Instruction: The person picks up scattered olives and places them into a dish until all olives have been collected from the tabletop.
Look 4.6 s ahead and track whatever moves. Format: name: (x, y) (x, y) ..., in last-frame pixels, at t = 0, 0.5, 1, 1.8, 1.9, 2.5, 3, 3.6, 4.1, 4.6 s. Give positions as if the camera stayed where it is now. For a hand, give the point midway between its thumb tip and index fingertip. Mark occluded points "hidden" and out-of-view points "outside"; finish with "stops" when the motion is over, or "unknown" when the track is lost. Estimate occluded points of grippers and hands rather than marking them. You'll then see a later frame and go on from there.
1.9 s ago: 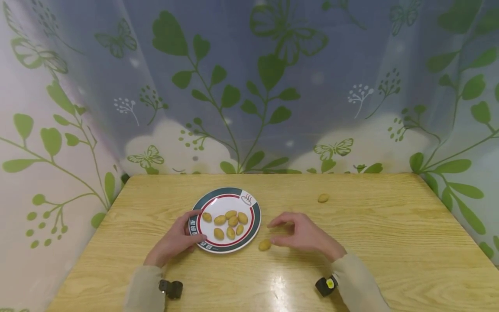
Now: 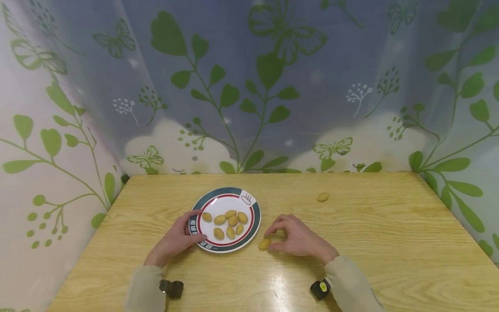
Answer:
yellow-green olive: (264, 244) (264, 244) (264, 244) (266, 231) (266, 228) (256, 213) (252, 210) (246, 208) (239, 205) (233, 201)
right hand: (266, 240) (266, 240) (266, 240) (268, 229) (267, 225) (256, 212) (253, 209) (248, 207) (241, 204) (235, 201)

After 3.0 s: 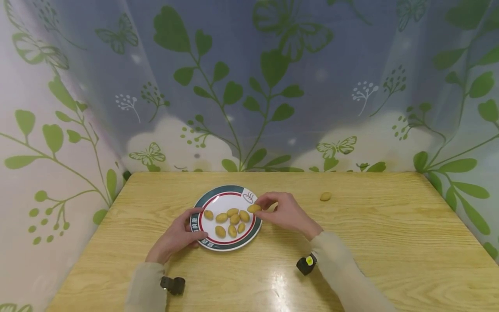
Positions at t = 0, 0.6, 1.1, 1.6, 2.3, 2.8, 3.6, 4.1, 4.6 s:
yellow-green olive: (254, 209) (248, 206) (241, 203) (235, 200) (228, 201) (224, 203) (223, 207) stops
right hand: (255, 208) (250, 206) (243, 203) (237, 200) (230, 200) (227, 201) (227, 203) (228, 202) (233, 201)

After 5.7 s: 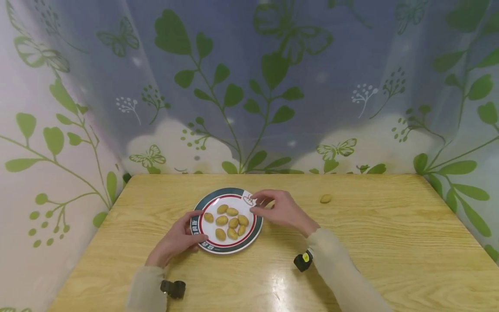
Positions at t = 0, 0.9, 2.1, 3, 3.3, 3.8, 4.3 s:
right hand: (252, 203) (270, 200) (291, 199) (307, 198) (313, 198) (318, 198) (321, 197)

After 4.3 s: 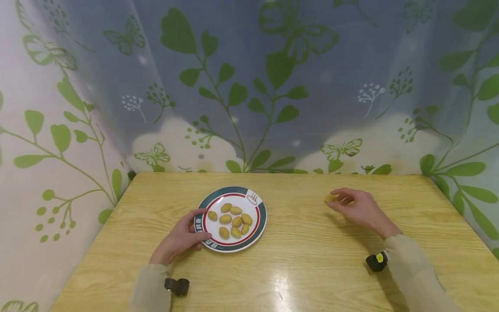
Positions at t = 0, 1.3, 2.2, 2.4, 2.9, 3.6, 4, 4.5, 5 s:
yellow-green olive: (330, 198) (329, 199) (328, 198) (328, 198) (322, 196) (312, 197) (304, 198) (292, 202) (282, 202)
right hand: (325, 197) (323, 197) (323, 197) (322, 196) (317, 195) (307, 196) (299, 198) (289, 201) (278, 202)

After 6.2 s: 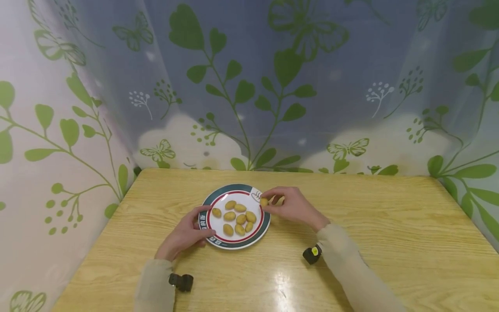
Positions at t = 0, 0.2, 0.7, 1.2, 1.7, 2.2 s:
yellow-green olive: (264, 202) (261, 203) (256, 202) (252, 202) (250, 205) (250, 206)
right hand: (262, 202) (259, 202) (254, 203) (251, 203) (249, 203) (253, 201)

